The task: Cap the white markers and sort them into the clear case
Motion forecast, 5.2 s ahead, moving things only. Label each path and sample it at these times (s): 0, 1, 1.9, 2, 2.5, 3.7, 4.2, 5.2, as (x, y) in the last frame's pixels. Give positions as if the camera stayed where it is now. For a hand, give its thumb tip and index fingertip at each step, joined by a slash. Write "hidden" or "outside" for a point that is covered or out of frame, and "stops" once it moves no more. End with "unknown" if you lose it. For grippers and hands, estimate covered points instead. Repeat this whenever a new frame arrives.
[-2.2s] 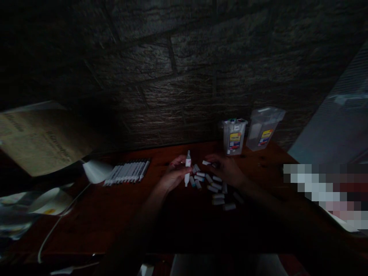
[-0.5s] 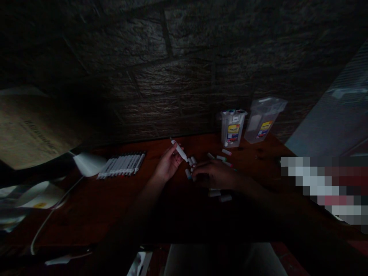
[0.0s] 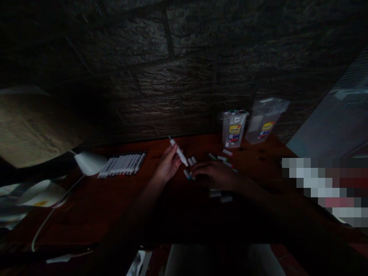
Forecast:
white dual-tip marker: (179, 152) (172, 148) (174, 149) (174, 150) (177, 151) (189, 151) (194, 149) (189, 158)
white marker cap: hidden (200, 162) (195, 167) (195, 167) (194, 165) (205, 157) (208, 154) (200, 156)
left hand: (179, 142)/(177, 146) (172, 141)/(171, 145) (176, 143)/(172, 147) (176, 144)/(173, 147) (178, 145)/(175, 147) (187, 151)/(192, 147) (201, 164)/(204, 157) (197, 161)/(200, 152)
right hand: (197, 183)/(192, 181) (203, 171)/(193, 159) (198, 174)/(191, 166) (197, 173)/(191, 165) (196, 173)/(191, 165) (199, 160)/(195, 154) (202, 155)/(201, 152) (204, 153)/(202, 151)

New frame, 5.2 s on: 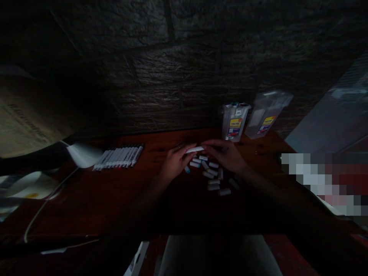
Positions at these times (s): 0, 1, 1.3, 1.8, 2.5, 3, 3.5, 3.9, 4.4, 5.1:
white dual-tip marker: (188, 151) (183, 149) (177, 153) (176, 156) (173, 155) (172, 152) (168, 145) (171, 149) (183, 151) (191, 151)
white marker cap: (199, 149) (189, 147) (181, 151) (179, 155) (176, 154) (174, 151) (158, 131) (160, 137) (174, 135) (180, 137)
left hand: (196, 154)/(199, 145) (192, 153)/(194, 148) (191, 150)/(184, 159) (188, 150)/(183, 160) (185, 151)/(178, 162) (181, 146)/(177, 156) (161, 130)/(166, 130) (161, 128)/(168, 139) (177, 134)/(183, 133) (183, 136)/(185, 135)
right hand: (203, 146)/(201, 144) (202, 152)/(198, 151) (214, 139)/(211, 140) (216, 138)/(213, 137) (225, 133)/(222, 132) (223, 135)/(220, 133) (228, 128)/(228, 129) (227, 129)/(228, 129) (198, 156)/(200, 158) (199, 165)/(193, 156)

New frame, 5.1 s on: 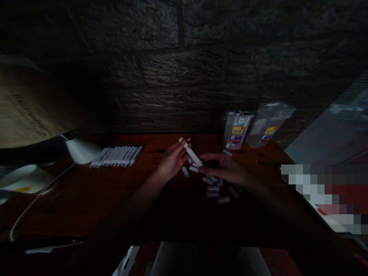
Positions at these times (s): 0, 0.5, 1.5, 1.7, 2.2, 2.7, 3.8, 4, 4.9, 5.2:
white dual-tip marker: (193, 155) (223, 143) (219, 146) (219, 146) (215, 137) (216, 143) (217, 145) (222, 141) (199, 147) (184, 145)
white marker cap: (182, 140) (185, 146) (199, 153) (200, 156) hidden hidden hidden hidden hidden (195, 157)
left hand: (185, 140)/(187, 138) (185, 143)/(181, 142) (201, 159)/(198, 153) (202, 160)/(201, 156) (196, 148)/(195, 151) (196, 147)/(194, 152) (194, 148)/(194, 153) (194, 149)/(195, 154) (198, 151)/(199, 152) (183, 138)/(186, 143)
right hand: (199, 170)/(194, 161) (208, 149)/(209, 148) (204, 154)/(203, 149) (203, 156)/(203, 148) (210, 146)/(206, 143) (215, 141)/(211, 144) (219, 137)/(210, 145) (226, 132)/(212, 141) (204, 155)/(200, 146) (202, 154)/(197, 145)

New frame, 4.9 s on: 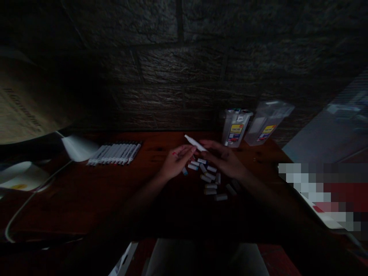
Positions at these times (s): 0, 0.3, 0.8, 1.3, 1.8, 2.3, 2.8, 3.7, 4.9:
white dual-tip marker: (197, 145) (182, 143) (177, 145) (180, 146) (188, 152) (192, 153) (194, 153) (225, 140) (231, 145)
white marker cap: hidden (194, 154) hidden hidden hidden hidden hidden (214, 155) (219, 160)
white marker cap: hidden hidden (193, 157) (194, 158) (211, 141) (206, 147) (207, 147) (236, 123) (242, 131)
left hand: (196, 149)/(197, 150) (182, 135)/(184, 141) (184, 142)/(185, 147) (186, 144)/(186, 151) (195, 151)/(197, 152) (197, 157)/(199, 152) (198, 158)/(199, 152) (180, 142)/(180, 141) (190, 148)/(192, 148)
right hand: (203, 153)/(199, 144) (201, 152)/(195, 143) (195, 159)/(189, 155) (194, 163)/(190, 160) (214, 138)/(216, 136) (205, 148)/(206, 144) (200, 155)/(202, 148) (232, 128)/(228, 132) (249, 120)/(235, 141)

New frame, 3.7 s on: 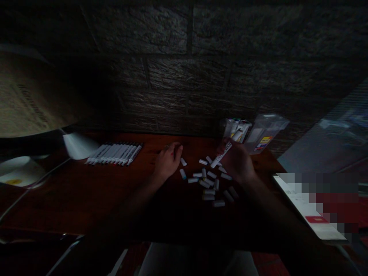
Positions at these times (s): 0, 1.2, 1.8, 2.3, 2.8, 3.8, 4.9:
white dual-tip marker: (225, 150) (231, 155) (213, 152) (210, 152) (207, 154) hidden hidden
white marker cap: (214, 163) (219, 168) (200, 158) (194, 155) (190, 155) hidden hidden
white marker cap: (237, 135) (242, 142) (228, 147) (230, 149) (227, 153) hidden hidden
left hand: (182, 148)/(182, 147) (191, 155)/(192, 155) (196, 159)/(199, 164) (191, 152)/(191, 164) (188, 148)/(189, 165) (178, 143)/(188, 154) (184, 148)/(191, 157)
right hand: (233, 139)/(228, 142) (248, 133)/(235, 151) (216, 145)/(216, 149) (221, 143)/(218, 157) (217, 146)/(218, 157) unknown

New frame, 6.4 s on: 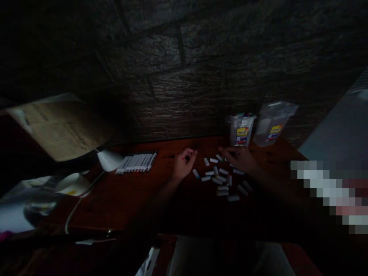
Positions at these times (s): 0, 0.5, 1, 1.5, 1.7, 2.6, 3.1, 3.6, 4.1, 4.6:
white dual-tip marker: (152, 162) (153, 161) (152, 164) (176, 155) (177, 154) (193, 158) (191, 155) (191, 154) stops
left hand: (196, 152)/(195, 156) (177, 152)/(171, 147) (176, 155)/(166, 150) (180, 156)/(179, 154) (183, 155)/(183, 155) (194, 149)/(192, 150) (192, 148)/(191, 148) (192, 147)/(190, 148) (191, 147)/(189, 148) (188, 145)/(187, 146)
right hand: (220, 149)/(223, 160) (221, 149)/(222, 158) (221, 148)/(222, 158) (221, 149)/(222, 158) (221, 149)/(222, 159) (217, 159)/(216, 156) (219, 158)/(215, 156) (215, 170)/(210, 167) (214, 172)/(210, 168) (215, 159)/(212, 156)

